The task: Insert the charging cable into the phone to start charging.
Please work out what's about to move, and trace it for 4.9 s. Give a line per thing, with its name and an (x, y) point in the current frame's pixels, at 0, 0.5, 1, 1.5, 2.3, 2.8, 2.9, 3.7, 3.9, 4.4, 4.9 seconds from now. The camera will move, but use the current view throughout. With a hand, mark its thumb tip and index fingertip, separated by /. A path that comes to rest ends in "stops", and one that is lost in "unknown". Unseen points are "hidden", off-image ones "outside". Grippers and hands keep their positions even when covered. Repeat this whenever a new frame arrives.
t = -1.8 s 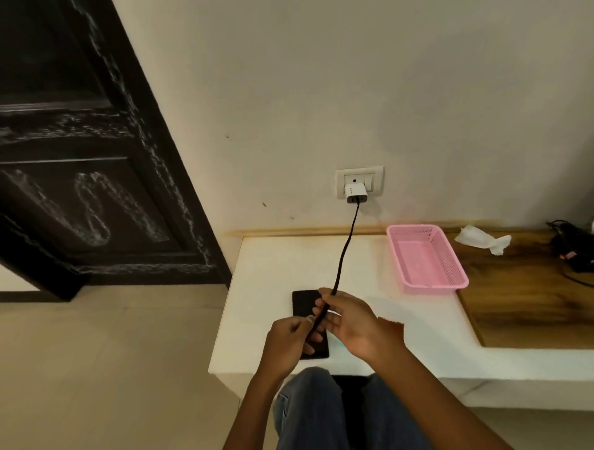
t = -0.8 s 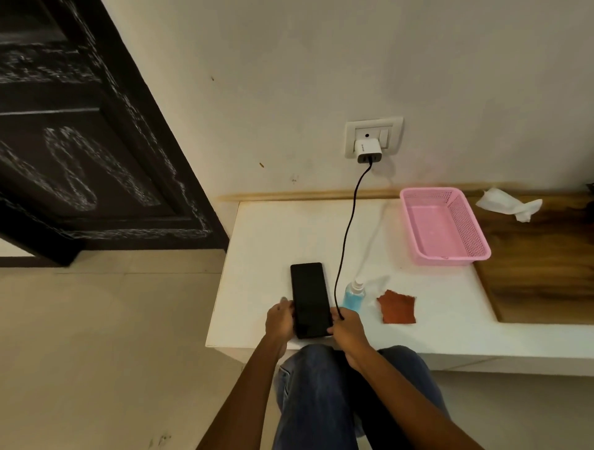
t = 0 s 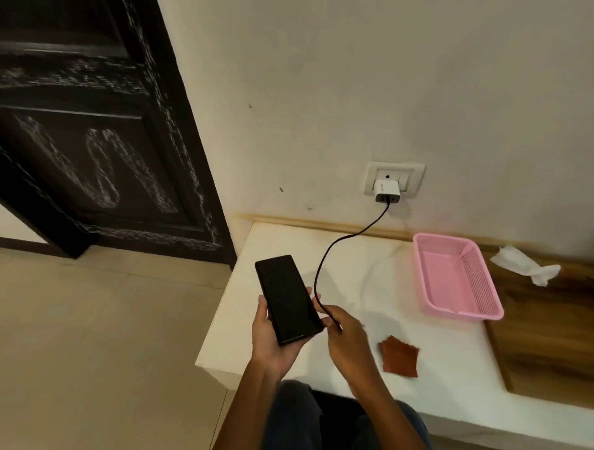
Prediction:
black smartphone: (289, 300) (311, 260) (313, 265) (313, 264) (310, 262) (311, 264) (311, 265) (304, 258) stops
black charging cable: (330, 246) (326, 222) (334, 236) (323, 225) (318, 219) (316, 219) stops
left hand: (268, 293)/(301, 288) (294, 256)/(318, 247) (298, 264)/(316, 254) (297, 264)/(317, 252) (294, 263)/(313, 252) (296, 262)/(317, 253) (296, 263)/(318, 254) (290, 259)/(312, 248) stops
right hand: (324, 314)/(316, 303) (384, 242)/(372, 249) (381, 263)/(368, 275) (343, 277)/(346, 270) (337, 275)/(344, 273) (336, 274)/(344, 273) (335, 274)/(343, 272) (333, 272)/(331, 285) (332, 274)/(330, 286) (334, 277)/(332, 290) (333, 272)/(335, 285)

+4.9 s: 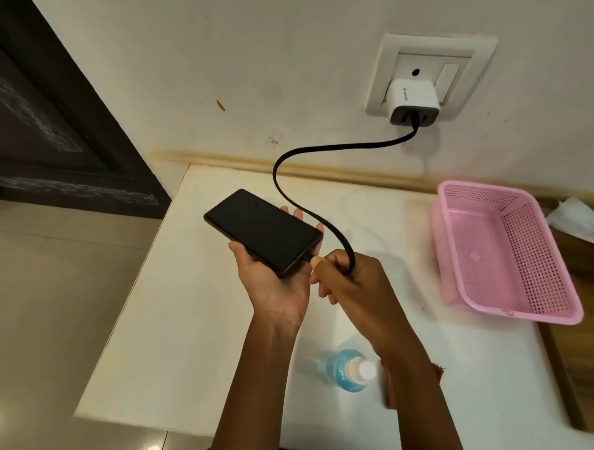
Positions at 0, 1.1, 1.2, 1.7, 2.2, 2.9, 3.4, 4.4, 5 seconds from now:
black smartphone: (264, 232) (270, 235) (271, 235) (272, 234) (270, 234) (272, 235) (271, 234) (276, 223) (282, 233)
black charging cable: (277, 165) (280, 167) (277, 162) (285, 166) (278, 167) (279, 167) (279, 165) (290, 173) (292, 183)
left hand: (239, 236)/(276, 213) (249, 238)/(277, 215) (249, 237)/(277, 214) (250, 236)/(278, 214) (247, 237)/(276, 215) (247, 237)/(278, 215) (248, 236)/(278, 214) (251, 228)/(285, 202) (240, 236)/(271, 214)
right hand: (309, 257)/(313, 282) (397, 97)/(425, 118) (395, 98)/(429, 116) (428, 111)/(426, 129) (460, 124)/(470, 81) (419, 161)/(427, 117) (409, 162)/(442, 103) (337, 238)/(323, 238) (342, 243)/(328, 237)

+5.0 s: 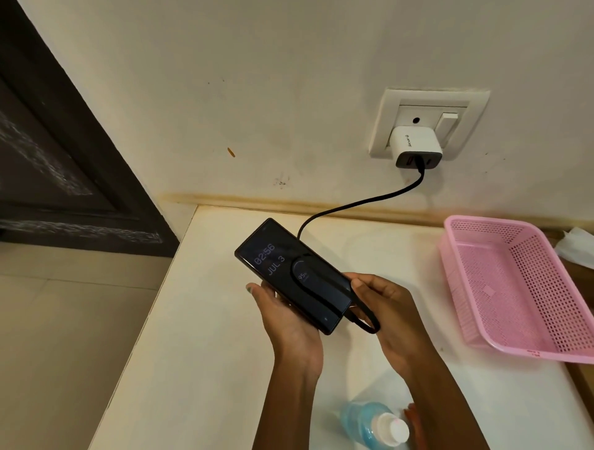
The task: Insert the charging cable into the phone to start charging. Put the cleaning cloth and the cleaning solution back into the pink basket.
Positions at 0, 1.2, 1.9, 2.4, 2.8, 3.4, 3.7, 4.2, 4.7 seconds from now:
black smartphone: (295, 276) (282, 290) (277, 298) (277, 302) (278, 306) (278, 311) stops
black charging cable: (303, 225) (355, 240) (432, 255) (429, 262) (437, 269) (452, 275) stops
rust-red cleaning cloth: (416, 428) (416, 428) (416, 428) (416, 428) (416, 428) (416, 428) (436, 433) outside outside
left hand: (252, 280)/(282, 255) (266, 300)/(265, 293) (264, 312)/(264, 309) unknown
right hand: (355, 283)/(341, 277) (381, 257)/(379, 252) (433, 279)/(424, 292) (431, 277)/(422, 280) (421, 301)/(447, 275) (459, 403)/(461, 388) (437, 427)/(469, 420) outside outside

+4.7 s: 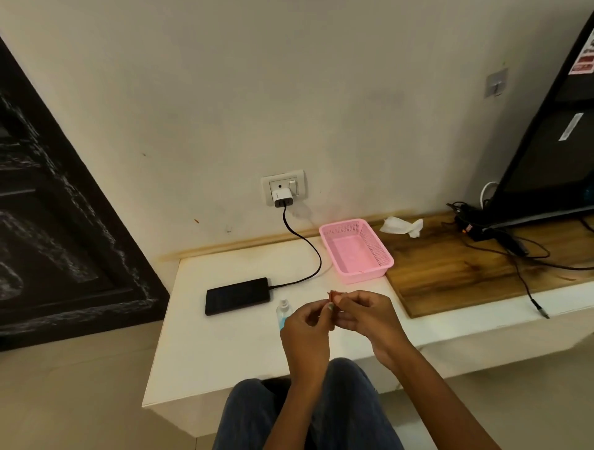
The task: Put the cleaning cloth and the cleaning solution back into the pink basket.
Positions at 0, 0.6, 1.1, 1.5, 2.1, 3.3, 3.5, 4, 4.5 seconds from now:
rust-red cleaning cloth: (332, 299) (336, 295) (361, 310) (360, 295) (361, 293) (357, 264) stops
small spray bottle of blue cleaner: (283, 315) (283, 315) (283, 315) (283, 315) (283, 315) (283, 315) (283, 315) (283, 315) (287, 326)
left hand: (325, 301)/(322, 296) (339, 299)/(335, 288) (352, 290)/(345, 280) (350, 289)/(344, 288) (347, 298)/(344, 297) (356, 324)/(336, 299) (350, 327)/(334, 302) (313, 358)/(304, 342) (293, 351)/(275, 331)
right hand: (333, 296)/(334, 297) (339, 290)/(338, 292) (356, 290)/(355, 286) (367, 280)/(370, 271) (368, 279)/(373, 270) (369, 253)/(363, 248) (352, 263)/(349, 262) (285, 315)/(287, 289) (279, 319)/(291, 305)

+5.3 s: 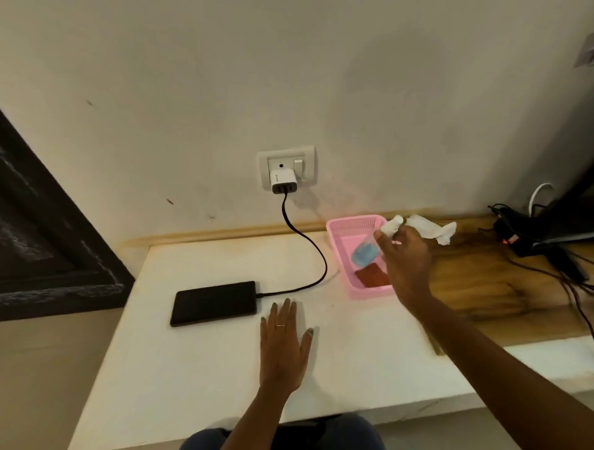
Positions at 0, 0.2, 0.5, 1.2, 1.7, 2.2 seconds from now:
small spray bottle of blue cleaner: (375, 243) (375, 237) (365, 232) stops
right hand: (379, 228)/(386, 230) (378, 223)/(384, 227) (365, 217)/(374, 218) (356, 221)/(365, 222) (346, 227)/(359, 229) (345, 232)/(363, 222)

